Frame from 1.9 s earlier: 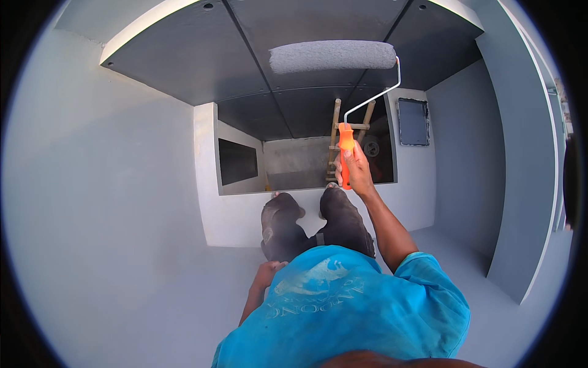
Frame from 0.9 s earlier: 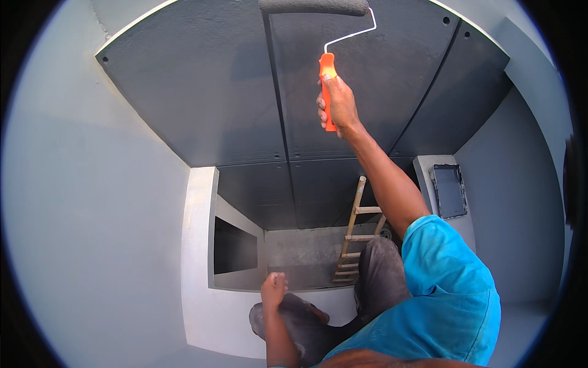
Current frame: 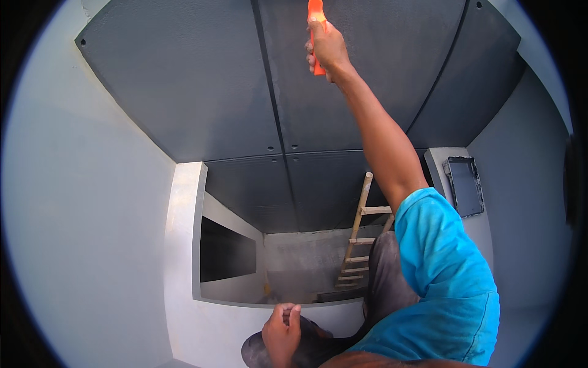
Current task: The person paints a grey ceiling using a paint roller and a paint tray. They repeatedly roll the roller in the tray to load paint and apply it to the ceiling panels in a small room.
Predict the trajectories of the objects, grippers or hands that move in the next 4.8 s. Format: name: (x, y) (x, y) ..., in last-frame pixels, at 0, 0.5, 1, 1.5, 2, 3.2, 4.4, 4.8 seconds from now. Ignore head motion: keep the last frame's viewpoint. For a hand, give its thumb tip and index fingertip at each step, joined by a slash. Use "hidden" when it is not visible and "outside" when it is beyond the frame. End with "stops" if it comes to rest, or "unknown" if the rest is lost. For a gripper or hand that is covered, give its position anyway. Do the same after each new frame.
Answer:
paint roller with orange handle: (316, 5) (318, 96) (317, 154) (316, 174) (316, 175) (314, 166) (312, 166) (314, 129)
left hand: (296, 307)/(293, 309) (292, 327)/(287, 323) (289, 356)/(288, 346) (286, 361)/(291, 351) (292, 364)/(293, 357) (311, 345)/(306, 335) (312, 333)/(304, 323) (311, 322)/(304, 312)
right hand: (311, 20)/(311, 35) (314, 111)/(311, 119) (314, 165)/(313, 172) (312, 183)/(313, 191) (313, 184)/(313, 191) (312, 177)/(312, 185) (309, 176)/(310, 184) (310, 142)/(309, 149)

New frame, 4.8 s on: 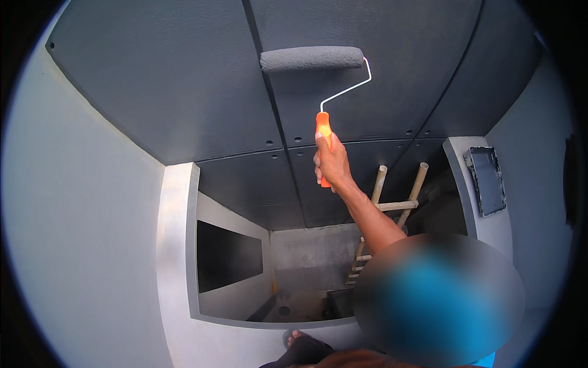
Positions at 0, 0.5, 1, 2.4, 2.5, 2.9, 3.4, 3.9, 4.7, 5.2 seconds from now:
paint roller with orange handle: (322, 116) outside outside (342, 167) (341, 169) (346, 165) (361, 123) (380, 33) outside (379, 39)
left hand: outside/(316, 361) outside/(319, 359) outside/(319, 365) outside outside outside outside/(309, 367) (326, 358)/(315, 350) outside/(321, 354) (325, 366)/(315, 354)
right hand: (317, 134)/(316, 143) (309, 20)/(310, 37) outside (339, 177)/(337, 186) (338, 178)/(337, 188) (343, 175)/(343, 186) (360, 139)/(356, 152) (380, 50)/(371, 67) outside/(371, 3) (376, 51)/(371, 66)

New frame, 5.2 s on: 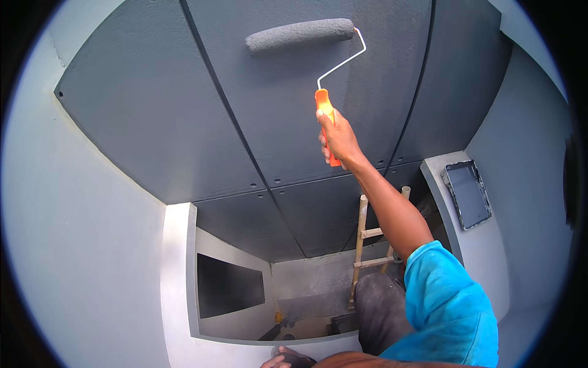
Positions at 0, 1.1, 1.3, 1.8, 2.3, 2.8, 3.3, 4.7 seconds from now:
paint roller with orange handle: (322, 94) (332, 125) (336, 156) (340, 194) (342, 194) (358, 166) (373, 94) (379, 146)
left hand: (286, 363)/(282, 356) (282, 364)/(281, 357) (277, 365)/(277, 359) outside/(271, 364) outside/(273, 366) (267, 358)/(269, 356) (275, 353)/(273, 346) (258, 346)/(260, 344)
right hand: (317, 107)/(318, 119) (330, 140)/(330, 154) (334, 169)/(335, 181) (337, 202)/(338, 212) (341, 201)/(341, 210) (359, 178)/(356, 190) (373, 108)/(367, 123) (381, 160)/(376, 171)

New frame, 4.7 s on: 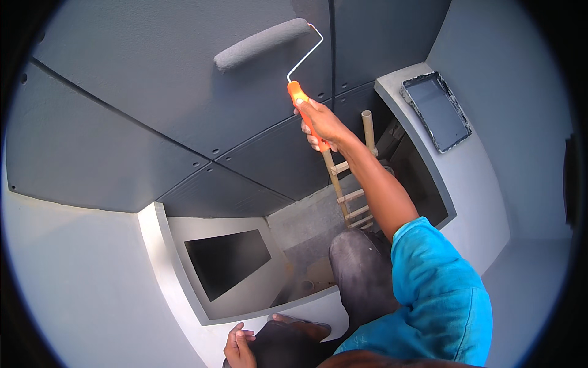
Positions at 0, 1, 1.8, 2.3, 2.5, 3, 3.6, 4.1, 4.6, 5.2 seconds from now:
paint roller with orange handle: (293, 86) (313, 121) outside outside outside outside (333, 90) (330, 122) (333, 101) (336, 104)
right hand: (299, 101)/(299, 115) (317, 130)/(319, 142) (306, 7)/(298, 27) outside outside outside/(320, 1) (338, 104)/(335, 116) (330, 127)/(332, 137) (338, 113)/(337, 126) (341, 115)/(340, 126)

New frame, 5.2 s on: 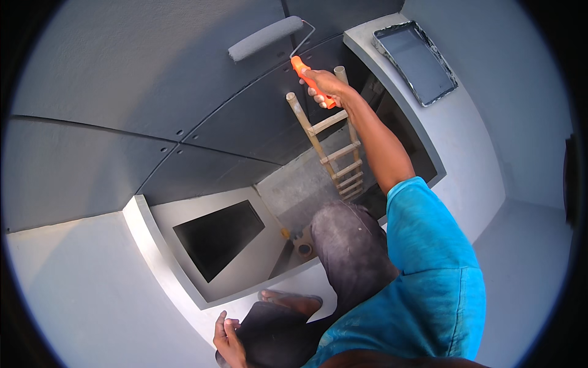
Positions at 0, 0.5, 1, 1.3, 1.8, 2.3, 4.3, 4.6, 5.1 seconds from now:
paint roller with orange handle: (296, 61) (298, 73) (284, 10) outside hidden (262, 20) (518, 136) (475, 112) (429, 58)
left hand: (225, 318)/(226, 312) (225, 320)/(227, 313) (221, 311)/(223, 305) (225, 309)/(226, 303) (222, 307)/(226, 304) (211, 312)/(207, 306) (297, 247)/(290, 240) (308, 236)/(300, 231) (421, 152)/(410, 142)
right hand: (303, 73)/(303, 84) (302, 82)/(305, 91) (296, 24)/(294, 41) outside unknown

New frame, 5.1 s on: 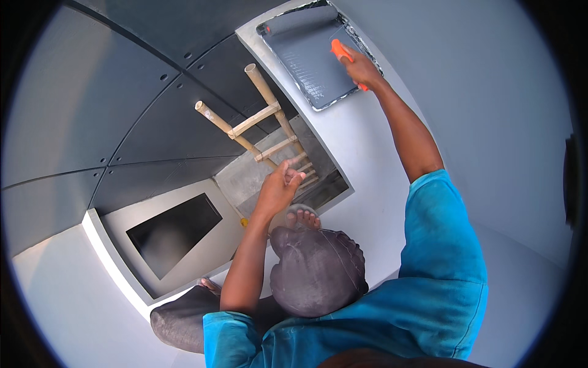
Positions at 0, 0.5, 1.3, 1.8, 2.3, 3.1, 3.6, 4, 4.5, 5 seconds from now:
paint roller with orange handle: (337, 44) (328, 46) (346, 73) (380, 138) (378, 131) (385, 169) (395, 156) (394, 157) (372, 86) outside
paint tray with grey paint: (317, 54) (315, 59) (328, 75) (357, 101) (358, 105) (360, 97) stops
left hand: (301, 177)/(292, 162) (326, 118)/(301, 103) (319, 131)/(304, 115) (336, 155)/(325, 136) (337, 159)/(324, 141) (323, 164)/(320, 152) (195, 169)/(192, 174) (235, 290)/(231, 288) (243, 294)/(243, 289) (250, 274)/(248, 269)
right hand: (339, 57)/(340, 43) (335, 58)/(334, 46) (350, 88)/(352, 72) (377, 157)/(386, 138) (375, 152)/(385, 133) (381, 185)/(391, 164) (393, 172)/(400, 151) (389, 176)/(389, 177) (368, 126)/(365, 129) outside/(198, 1)

